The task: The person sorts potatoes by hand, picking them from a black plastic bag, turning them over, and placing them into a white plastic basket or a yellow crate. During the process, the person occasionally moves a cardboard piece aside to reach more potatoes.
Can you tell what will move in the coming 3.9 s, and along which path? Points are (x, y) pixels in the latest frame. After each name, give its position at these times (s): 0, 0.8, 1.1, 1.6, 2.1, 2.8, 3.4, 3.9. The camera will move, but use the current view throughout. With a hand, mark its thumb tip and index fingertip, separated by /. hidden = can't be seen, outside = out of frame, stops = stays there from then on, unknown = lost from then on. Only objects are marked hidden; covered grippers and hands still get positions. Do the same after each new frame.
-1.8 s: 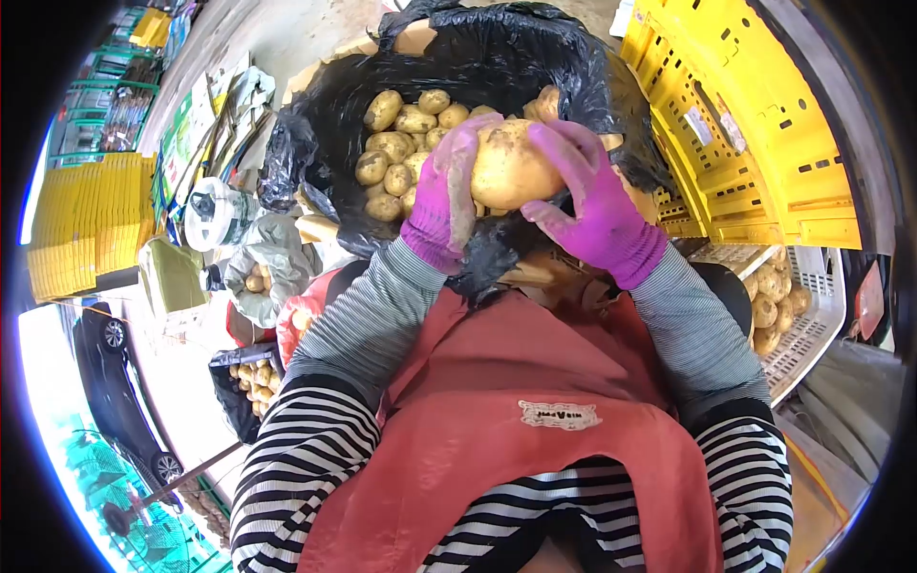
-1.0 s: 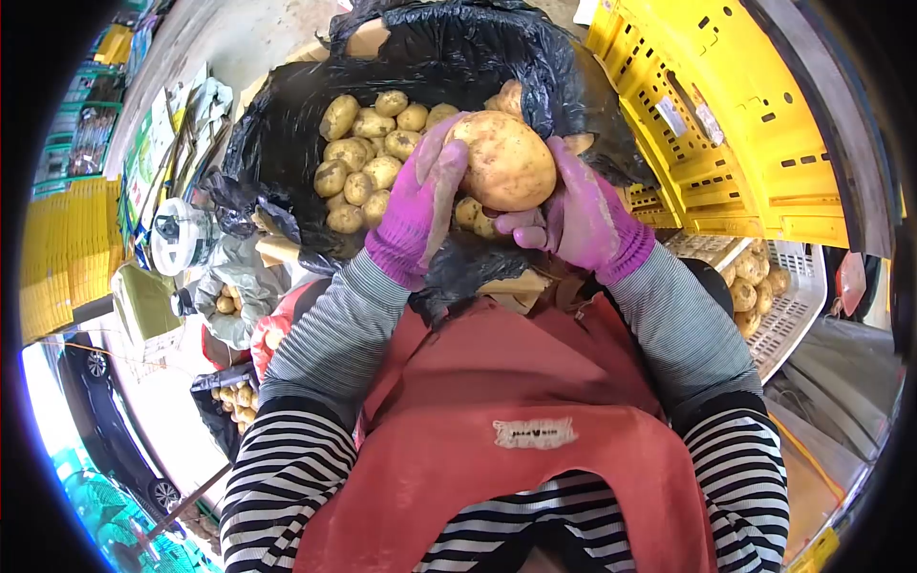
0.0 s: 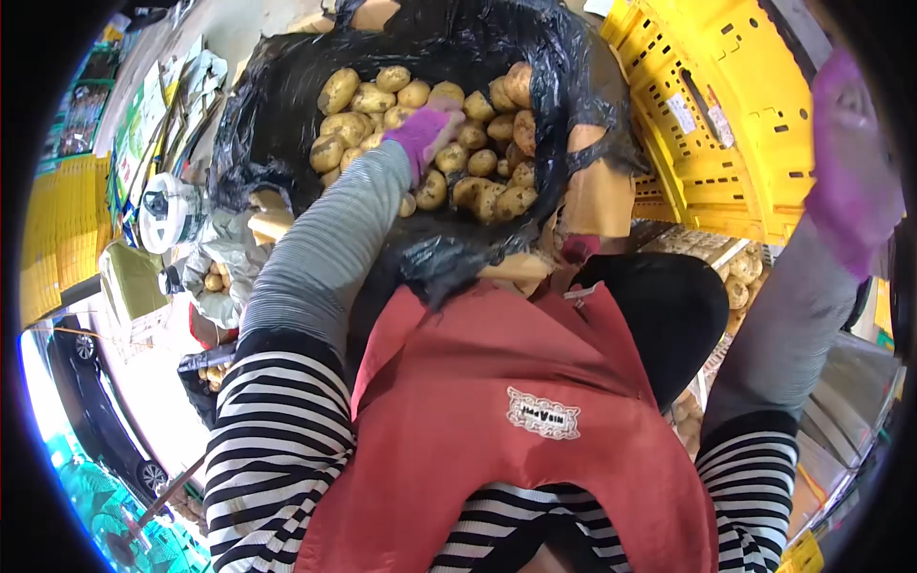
round potato with dark patches: hidden (508, 107) (582, 114) (683, 91) (666, 89) (800, 317) hidden hidden
dirt-speckled potato: (520, 83) (520, 83) (520, 83) (518, 75) (515, 64) (808, 313) hidden hidden
left hand: (462, 114)/(463, 109) (497, 62)/(527, 85) (577, 110)/(580, 67) (523, 67)/(528, 71) (485, 43)/(525, 45) (797, 270)/(795, 207) (513, 119)/(500, 95) (449, 105)/(446, 102)

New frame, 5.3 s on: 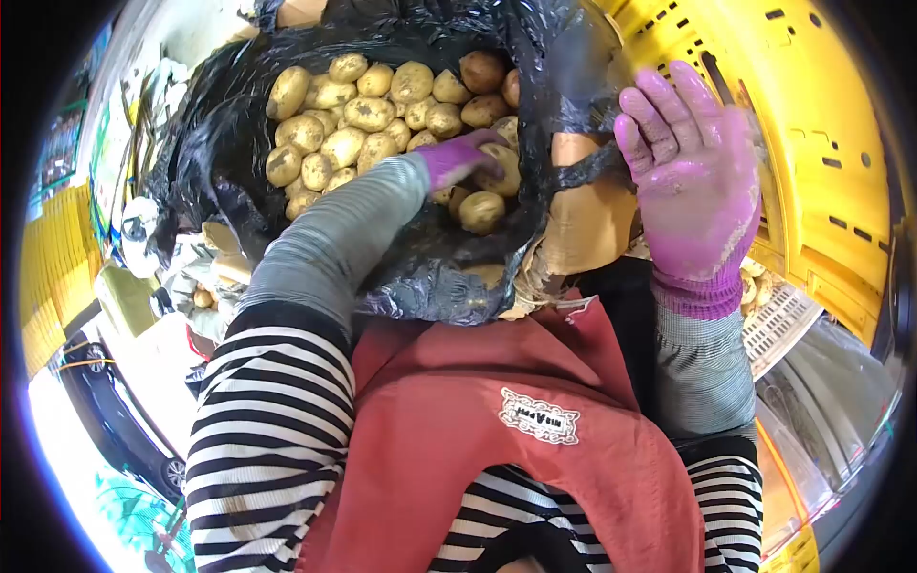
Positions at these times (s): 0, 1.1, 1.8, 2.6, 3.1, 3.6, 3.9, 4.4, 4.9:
large oblong potato: (497, 168) (487, 217) (592, 127) (601, 197) (580, 167) (533, 152) (542, 139) (582, 155) (579, 140)
large tan potato: hidden hidden hidden (461, 231) (467, 203) (386, 182) (410, 193) (480, 210) (495, 193)
left hand: (502, 166)/(508, 144) (463, 277)/(456, 153) (437, 170)/(434, 151) (424, 235)/(436, 157) (432, 188)/(447, 152) (438, 230)/(378, 131) (328, 164)/(430, 145) (460, 245)/(456, 144) (466, 234)/(457, 147)
right hand: (744, 114)/(672, 67) (561, 170)/(529, 131) (726, 118)/(586, 70) (507, 256)/(578, 161) (501, 242)/(574, 155) (607, 135)/(491, 123) (624, 146)/(506, 116) (658, 166)/(547, 108) (630, 145)/(525, 112)

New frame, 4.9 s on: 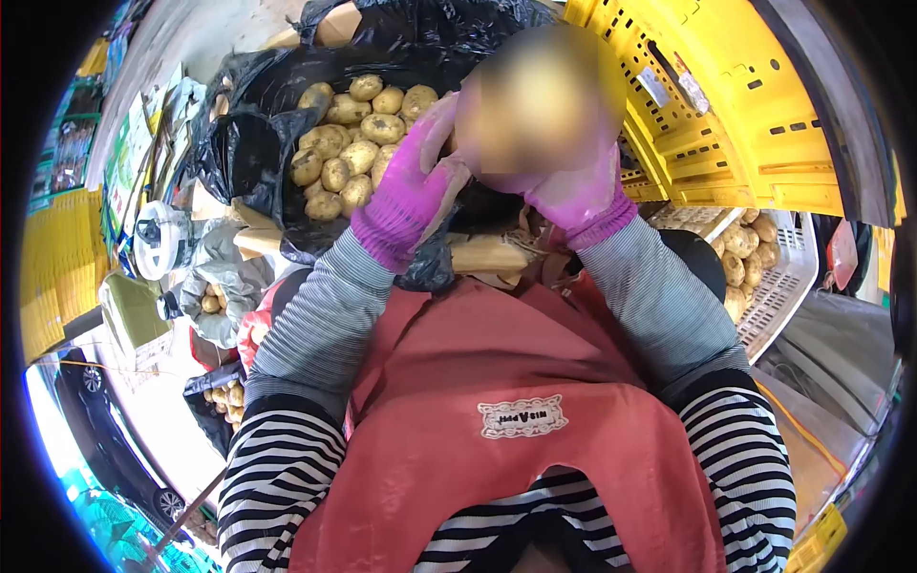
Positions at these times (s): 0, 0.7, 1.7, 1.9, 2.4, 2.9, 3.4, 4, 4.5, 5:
long yellow potato: hidden hidden hidden (414, 150) (437, 139) (467, 156) (463, 150) (443, 141) (462, 151) (438, 135)
left hand: (477, 157)/(470, 99) (455, 146)/(451, 102) (410, 166)/(396, 144) (415, 142)/(415, 121) (400, 101)/(430, 96) (448, 151)/(447, 125) (444, 166)/(445, 104) (397, 122)/(407, 89) (437, 131)/(430, 104) (396, 126)/(379, 73)

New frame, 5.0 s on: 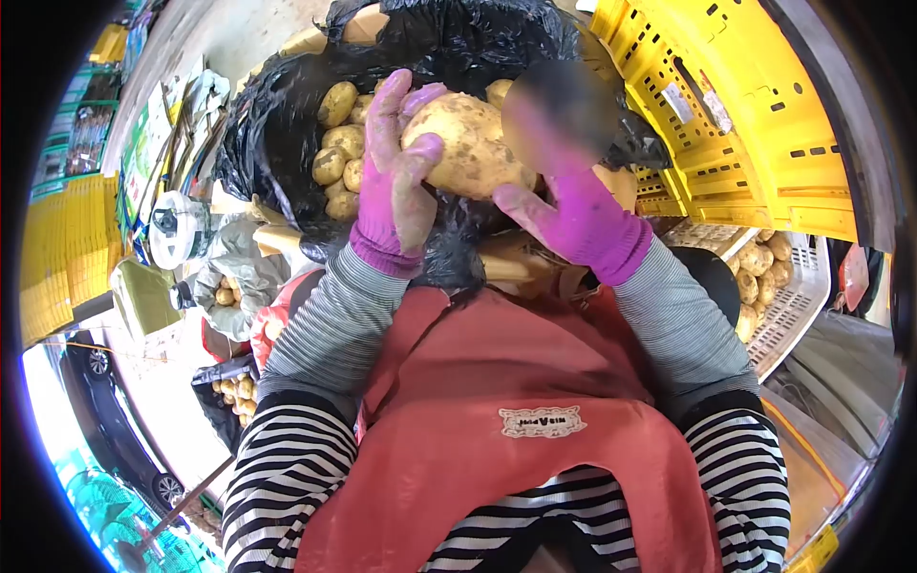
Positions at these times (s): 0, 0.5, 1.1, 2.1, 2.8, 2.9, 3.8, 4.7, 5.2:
long yellow potato: (468, 146) (487, 137) (497, 175) (777, 250) hidden hidden hidden hidden hidden
medium spotted potato: hidden hidden hidden hidden hidden hidden hidden (478, 122) (496, 151)
left hand: (427, 135)/(410, 79) (457, 166)/(450, 81) (402, 130)/(447, 102) (435, 198)/(427, 186) (478, 268)/(485, 265) (464, 282)/(478, 275) (394, 107)/(403, 103) (461, 110)/(480, 95) (485, 149)/(495, 124)
right hand: (505, 181)/(513, 105) (557, 138)/(547, 93) (614, 182)/(550, 125) (779, 218)/(781, 221) (730, 275)/(727, 215) (558, 272)/(533, 216) (560, 250)/(524, 219) (509, 147)/(503, 95) (521, 126)/(511, 115)

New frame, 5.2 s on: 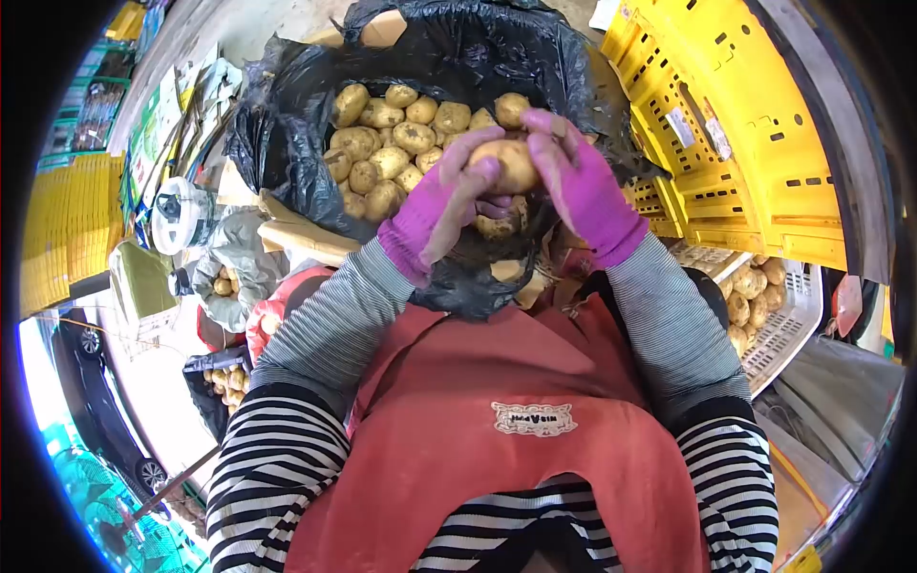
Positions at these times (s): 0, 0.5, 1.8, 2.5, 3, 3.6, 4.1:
medium spotted potato: (503, 166) (517, 170) (514, 155) (508, 144) (508, 155) (502, 151) (189, 307)
left hand: (493, 165)/(503, 140) (498, 152)/(511, 140) (516, 193)/(509, 123) (503, 158)/(491, 115) (493, 158)/(497, 125) (494, 189)/(488, 123) (142, 315)/(162, 269)
right hand: (528, 145)/(520, 132) (538, 134)/(529, 130) (539, 165)/(524, 128) (527, 170)/(520, 125) (541, 161)/(522, 139) (533, 166)/(517, 134) (511, 170)/(500, 137)

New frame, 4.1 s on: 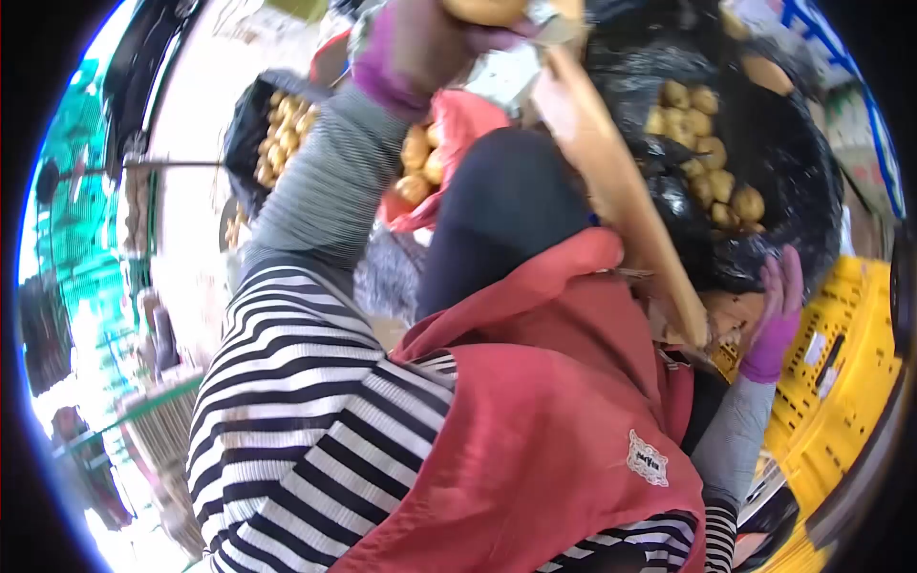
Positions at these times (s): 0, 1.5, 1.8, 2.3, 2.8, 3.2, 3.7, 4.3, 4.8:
medium spotted potato: (484, 9) (834, 172) hidden hidden hidden hidden hidden hidden hidden
muddy yellow potato: (625, 77) (625, 77) (625, 77) (625, 77) (625, 77) (625, 77) (625, 77) (625, 77) (707, 95)
brown cardboard box flap: (623, 193) (623, 193) (623, 193) (613, 218) (618, 193) (593, 196) (623, 215) (677, 257) (677, 257)
black plastic bag: (745, 143) (745, 143) (745, 143) (714, 143) (712, 118) (717, 118) (724, 111) (735, 119) (735, 119)
left hand: outside (856, 110)/(851, 173) unknown
right hand: (779, 276)/(789, 251) (758, 290)/(775, 265) (761, 310)/(781, 287) (735, 205)/(766, 178) (695, 259)/(694, 261) (643, 310)/(650, 273) (641, 321)/(639, 295) (828, 292)/(811, 257) (809, 279)/(801, 252)

